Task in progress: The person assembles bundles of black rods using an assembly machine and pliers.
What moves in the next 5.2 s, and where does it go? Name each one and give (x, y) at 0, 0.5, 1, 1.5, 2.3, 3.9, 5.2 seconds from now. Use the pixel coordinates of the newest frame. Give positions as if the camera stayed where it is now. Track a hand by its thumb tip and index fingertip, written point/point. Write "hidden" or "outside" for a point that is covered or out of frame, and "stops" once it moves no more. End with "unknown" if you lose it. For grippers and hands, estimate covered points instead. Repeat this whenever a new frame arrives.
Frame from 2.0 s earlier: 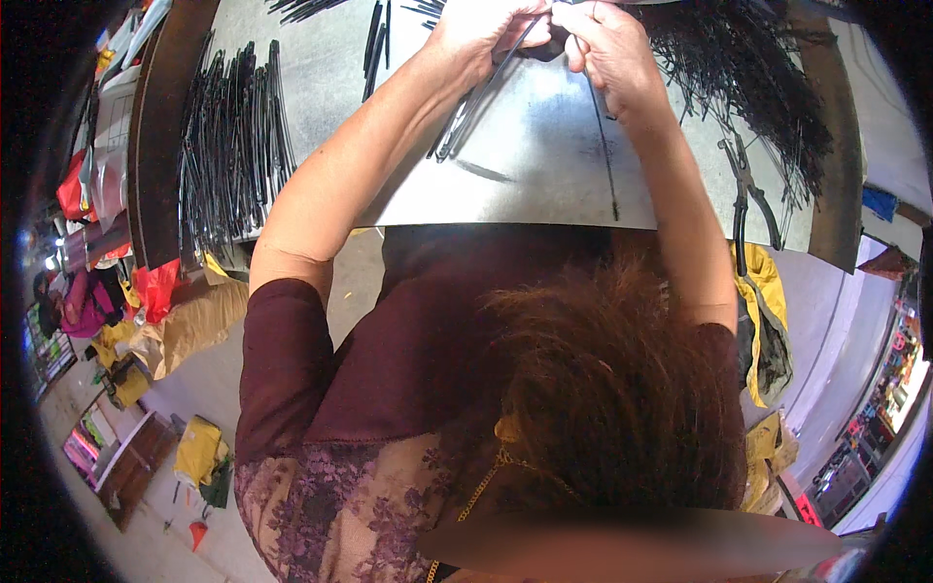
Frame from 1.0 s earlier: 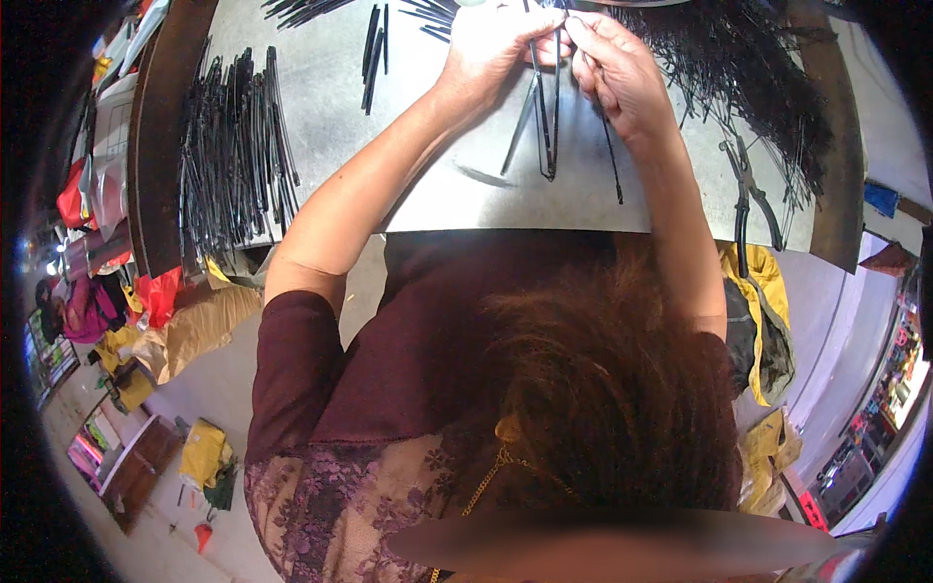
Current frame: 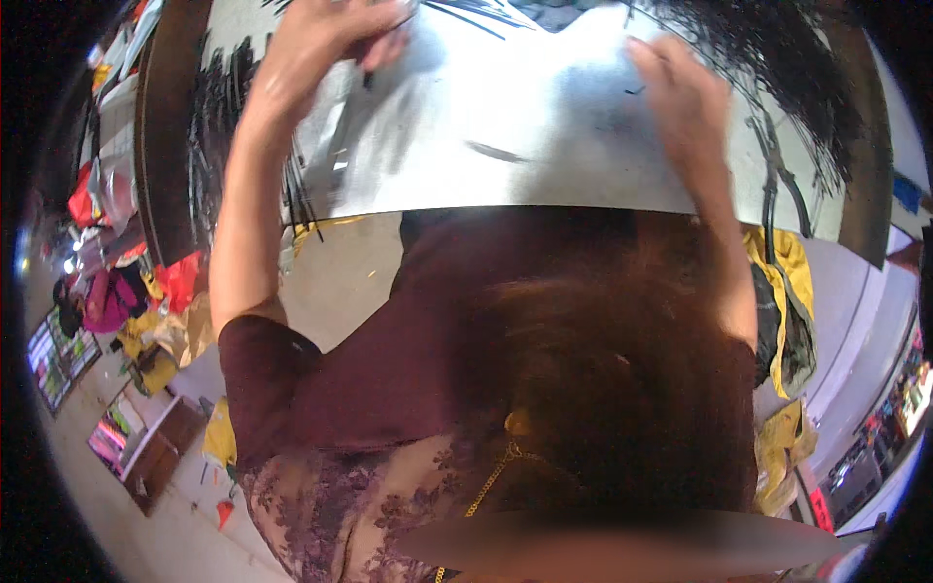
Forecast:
folded black rod assembly: hidden hidden hidden hidden hidden (490, 15) (501, 68)
short black rod: hidden hidden outside outside hidden (588, 29) (568, 23)
thin hooked wire: hidden (631, 70) (568, 6) hidden hidden hidden hidden
left hand: (397, 12)/(388, 9) (459, 32)/(462, 18) outside outside outside outside outside
right hand: (623, 44)/(631, 50) (654, 76)/(663, 74) (564, 21)/(561, 12) outside outside (578, 9)/(564, 14) outside/(551, 6)

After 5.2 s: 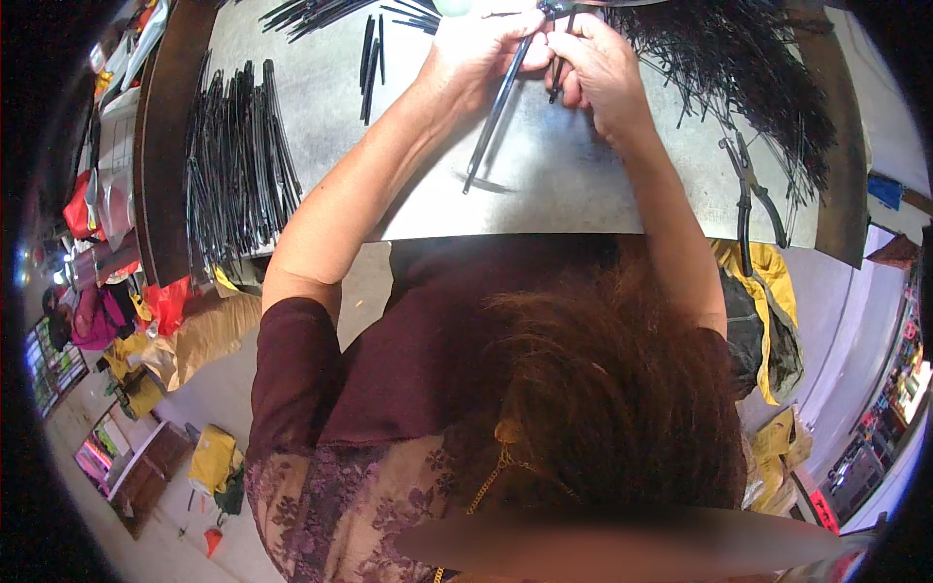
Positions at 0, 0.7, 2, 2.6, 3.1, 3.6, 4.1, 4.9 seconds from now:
black-handled pliers: (748, 182) (748, 182) (748, 182) (748, 182) (741, 180) (572, 121) (558, 115) (567, 122)
folded black rod assembly: (500, 102) (494, 99) (478, 94) (454, 111) (476, 80) (413, 87) (409, 93) (412, 101)
short black rod: (561, 61) (568, 61) hidden (612, 109) stops
left hand: (544, 24)/(551, 34) (544, 24)/(547, 34) (517, 37)/(519, 37) (488, 49)/(487, 46) (541, 69)/(539, 62) (504, 60)/(488, 48) (498, 70)/(479, 57) (498, 77)/(483, 63)
right hand: (552, 34)/(546, 44) (561, 26)/(548, 42) (550, 47)/(552, 59) (706, 176)/(762, 153) (718, 194)/(714, 189) (595, 177)/(574, 156) (592, 165)/(570, 156) (583, 169)/(570, 156)

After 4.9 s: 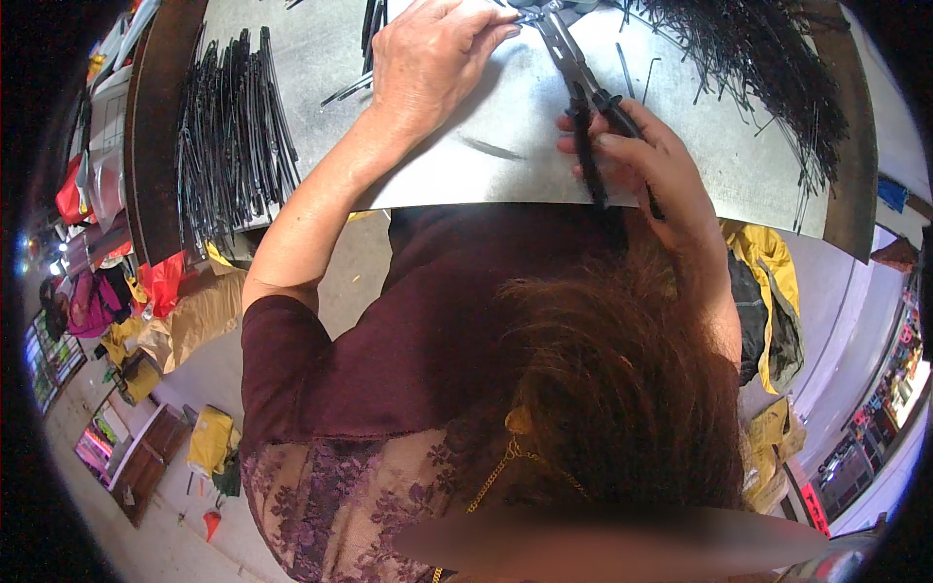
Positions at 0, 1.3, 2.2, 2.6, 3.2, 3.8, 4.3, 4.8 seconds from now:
black-handled pliers: (586, 87) (672, 141) (764, 178) (754, 156) stops
folded black rod assembly: (423, 55) (536, 72) (496, 50) (491, 65) (494, 89) (511, 103) (502, 95) (501, 92)
small metal snips: hidden hidden hidden hidden hidden (587, 49) (587, 33) (587, 26)
left hand: (518, 34)/(502, 19) (600, 90)/(598, 70) (522, 32)/(521, 13) (522, 27)/(524, 32) (527, 18)/(540, 12) (540, 28)/(554, 40) (546, 29)/(552, 34) (538, 27)/(539, 31)
right hand: (603, 137)/(588, 124) (688, 181)/(694, 153) (762, 221)/(788, 180) (675, 29)/(678, 2) (646, 5)/outside (571, 61)/(570, 80) (581, 43)/(571, 53) (581, 41)/(571, 51)

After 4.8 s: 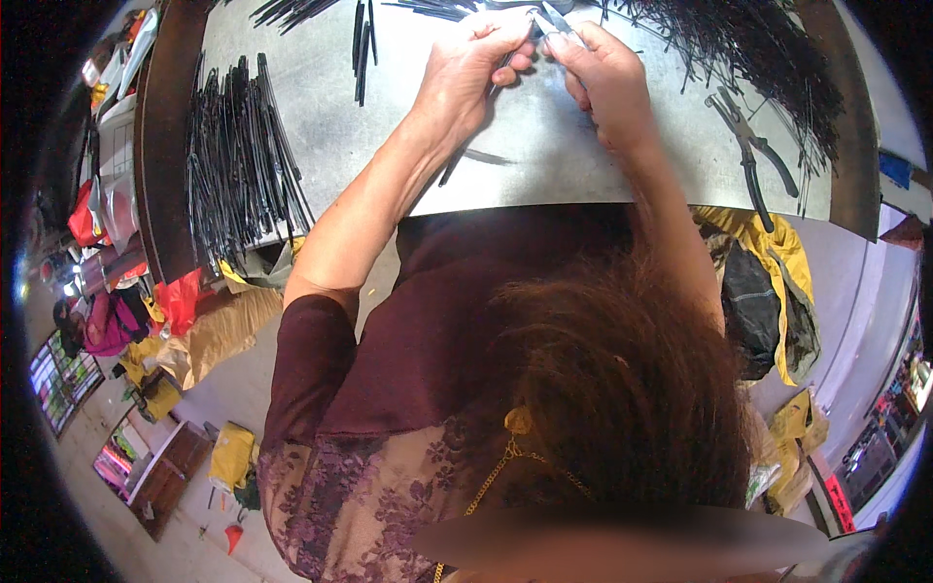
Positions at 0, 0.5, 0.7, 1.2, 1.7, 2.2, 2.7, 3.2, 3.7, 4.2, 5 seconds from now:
folded black rod assembly: (485, 102) (450, 126) (408, 130) (424, 121) (495, 118) (487, 65) (486, 64) (489, 63) (492, 65) stops
short black rod: (617, 80) (617, 80) (617, 80) (619, 71) (569, 92) (564, 33) (558, 26) (561, 28) (559, 30) (556, 30) (562, 18)
thin hooked wire: (635, 81) (635, 81) (635, 81) (639, 64) (555, 78) hidden hidden hidden hidden hidden hidden
left hand: (514, 35)/(516, 38) (490, 108)/(499, 104) (456, 108)/(466, 98) (459, 54)/(468, 44) (533, 47)/(539, 32) outside outside outside outside outside outside
right hand: (555, 43)/(548, 54) (644, 54)/(632, 49) (656, 15)/(650, 14) (626, 80)/(634, 74) (583, 77)/(566, 88) (547, 16)/(540, 22) outside/(539, 0) outside/(541, 1) outside/(543, 1) outside/(537, 0) outside/(542, 8)

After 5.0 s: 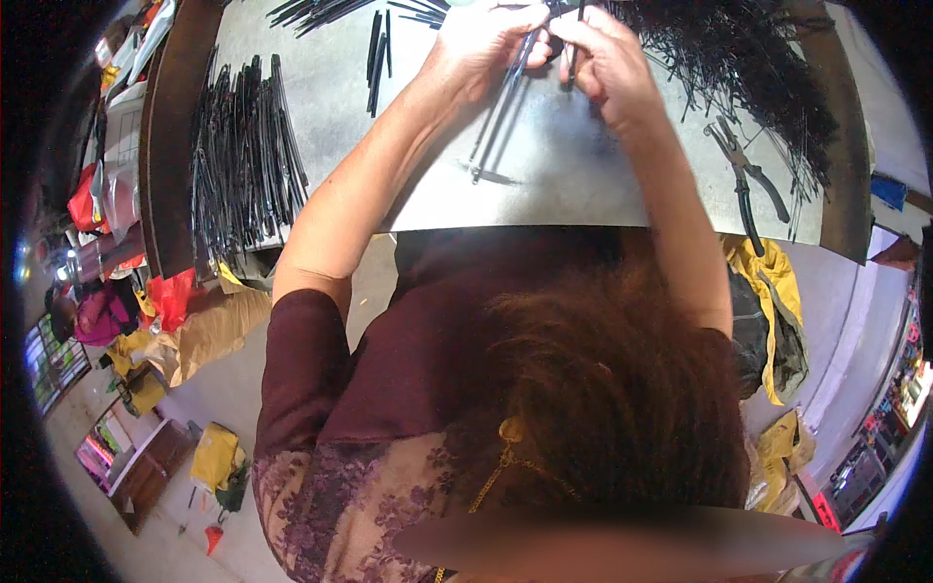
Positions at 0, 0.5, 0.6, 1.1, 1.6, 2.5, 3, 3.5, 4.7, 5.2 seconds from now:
folded black rod assembly: (504, 93) (474, 81) (479, 85) (517, 122) (535, 70) (521, 9) (536, 4) (519, 47) (495, 96) (489, 98)
short black rod: (574, 47) (578, 50) (583, 51) (545, 63) hidden hidden hidden hidden hidden hidden
left hand: (544, 7)/(546, 4) (528, 12)/(529, 18) (529, 15)/(528, 22) (528, 75)/(537, 60) (520, 92)/(528, 57) (498, 1)/(489, 3) outside outside (530, 13)/(534, 9) (534, 7)/(538, 8)
right hand: (562, 23)/(554, 34) (559, 19)/(557, 31) (567, 22)/(563, 32) (559, 39)/(548, 33) (567, 43)/(560, 46) (626, 25)/(605, 16) (607, 2)/(591, 0) (771, 57)/(772, 57) (554, 17)/(548, 21) (555, 8)/(550, 23)

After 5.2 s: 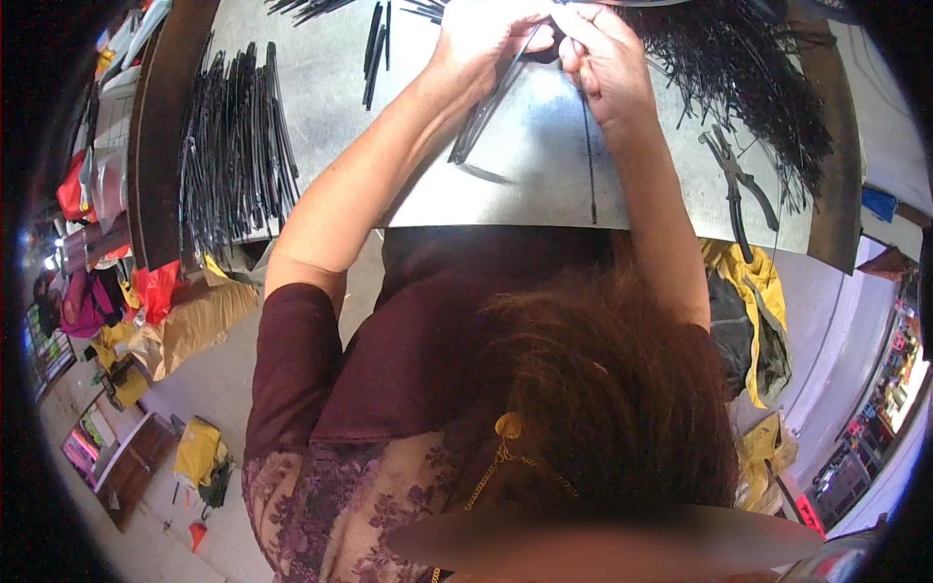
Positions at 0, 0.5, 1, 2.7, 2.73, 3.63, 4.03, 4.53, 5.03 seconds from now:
folded black rod assembly: (488, 95) (491, 102) (547, 119) (545, 102) (541, 102) (291, 115) stops
short black rod: hidden hidden hidden hidden hidden (437, 83) (515, 73) (511, 67) (502, 62)
thin hooked wire: hidden hidden hidden hidden hidden hidden hidden (629, 80) (573, 79)
left hand: (540, 6)/(544, 8) (544, 12)/(543, 16) (553, 27)/(553, 25) (552, 16)/(556, 31) (548, 14)/(553, 29) (435, 69)/(425, 53) (501, 71)/(495, 56) (483, 48)/(481, 34) (459, 68)/(452, 60)
right hand: (561, 9)/(554, 23) (562, 7)/(554, 24) (576, 34)/(558, 39) (577, 23)/(561, 36) (575, 22)/(559, 36) (662, 104)/(667, 98) (634, 49)/(647, 56) (644, 96)/(637, 81) (584, 99)/(567, 98)

